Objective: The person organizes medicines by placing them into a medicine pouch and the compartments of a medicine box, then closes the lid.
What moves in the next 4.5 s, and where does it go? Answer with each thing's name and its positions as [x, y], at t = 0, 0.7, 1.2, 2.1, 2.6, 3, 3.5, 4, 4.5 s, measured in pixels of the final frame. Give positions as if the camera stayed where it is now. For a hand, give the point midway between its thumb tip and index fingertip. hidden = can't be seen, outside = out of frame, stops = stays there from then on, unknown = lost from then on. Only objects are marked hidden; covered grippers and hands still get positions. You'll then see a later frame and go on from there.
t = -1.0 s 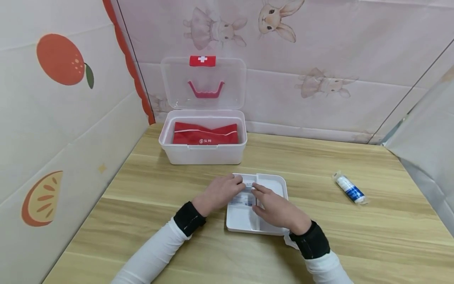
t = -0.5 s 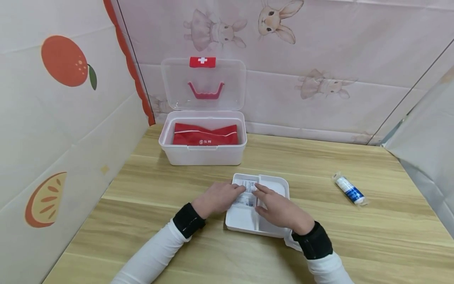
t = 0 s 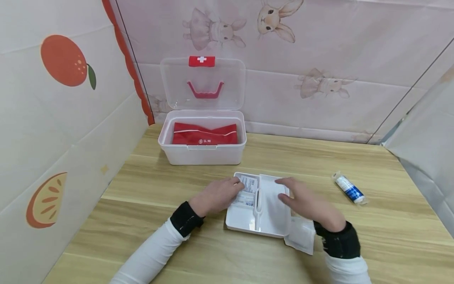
white gauze packet with blue label: [300, 236] [300, 238] [313, 209] [258, 187] [257, 189] [250, 185] [255, 180] [254, 184] [252, 185]
left hand: [238, 193] [238, 190] [236, 183] [261, 187] [260, 190] [253, 187] [254, 180] [253, 182] [251, 177]
right hand: [274, 190] [292, 224] [313, 198] [265, 187] [264, 191] [258, 188] [258, 182] stops

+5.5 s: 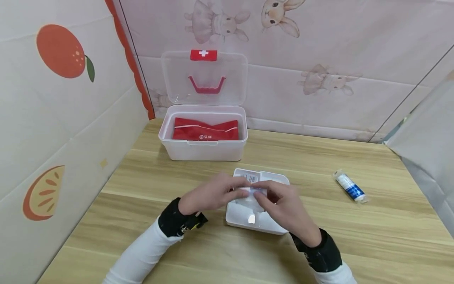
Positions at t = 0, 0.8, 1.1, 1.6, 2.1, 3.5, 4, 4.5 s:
white compartment tray: [258, 207] [258, 207] [258, 207] [262, 198] [261, 195] [265, 199] stops
white gauze packet with blue label: [250, 198] [244, 205] [244, 207] [242, 211] [244, 209] [252, 217] stops
blue and white bandage roll: [350, 187] [350, 187] [350, 187] [350, 187] [350, 187] [350, 187] [350, 180] [346, 177]
left hand: [247, 195] [237, 213] [236, 216] [233, 220] [232, 213] [234, 218] [237, 216] [234, 211]
right hand: [249, 193] [244, 217] [241, 219] [240, 223] [243, 223] [273, 190] [347, 180] [339, 176]

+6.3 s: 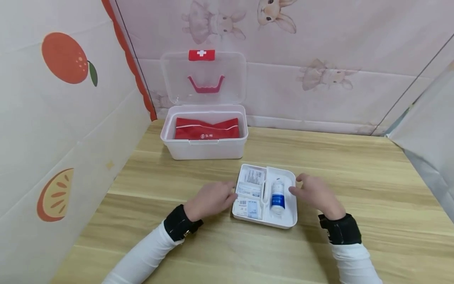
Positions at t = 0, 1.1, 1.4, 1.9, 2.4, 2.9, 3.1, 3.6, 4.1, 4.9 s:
white compartment tray: [265, 196] [260, 199] [252, 190] [218, 146] [198, 116] [193, 116] [191, 117] [192, 120] stops
left hand: [234, 196] [229, 196] [217, 189] [182, 149] [167, 118] [164, 117] [164, 117] [165, 126] stops
right hand: [290, 187] [282, 195] [278, 181] [245, 141] [220, 117] [210, 111] [207, 116] [209, 123] [209, 123] [211, 128]

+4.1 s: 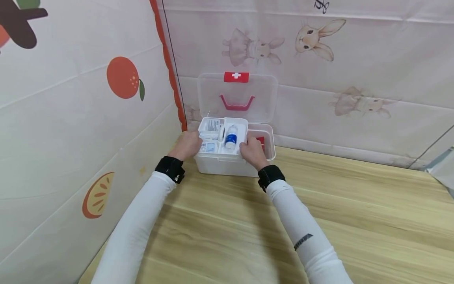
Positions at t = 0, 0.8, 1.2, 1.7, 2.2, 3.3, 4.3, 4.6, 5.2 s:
left hand: [196, 138] [197, 141] [197, 138] [197, 138] [197, 139] [195, 136] [196, 108] [197, 107] [198, 103]
right hand: [238, 140] [240, 144] [241, 142] [240, 143] [239, 148] [256, 159] [269, 108] [267, 102] [266, 109]

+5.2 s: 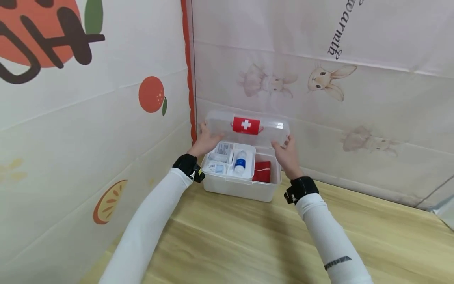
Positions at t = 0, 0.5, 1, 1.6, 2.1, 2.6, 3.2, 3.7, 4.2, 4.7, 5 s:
left hand: [212, 126] [206, 149] [205, 153] [209, 154] [204, 157] [206, 160] [212, 161] [220, 167] stops
right hand: [277, 137] [271, 159] [266, 172] [265, 168] [265, 170] [251, 176] [242, 181] [243, 180] [242, 186] [244, 189] [258, 176]

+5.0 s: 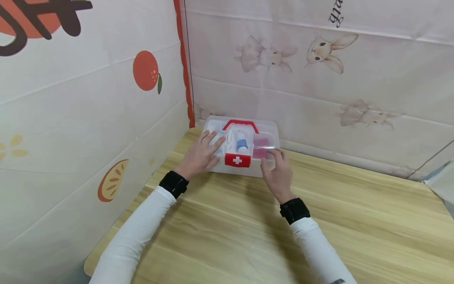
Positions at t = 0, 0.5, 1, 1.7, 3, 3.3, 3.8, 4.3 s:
first aid box with clear lid: [240, 147] [241, 146] [240, 147] [241, 146] [275, 164] [283, 171] [294, 182] [296, 184]
left hand: [220, 149] [224, 151] [221, 146] [219, 144] [249, 164] [256, 172] [265, 184] [267, 188]
right hand: [260, 155] [250, 152] [253, 152] [256, 151] [297, 177] [307, 187] [318, 199] [316, 202]

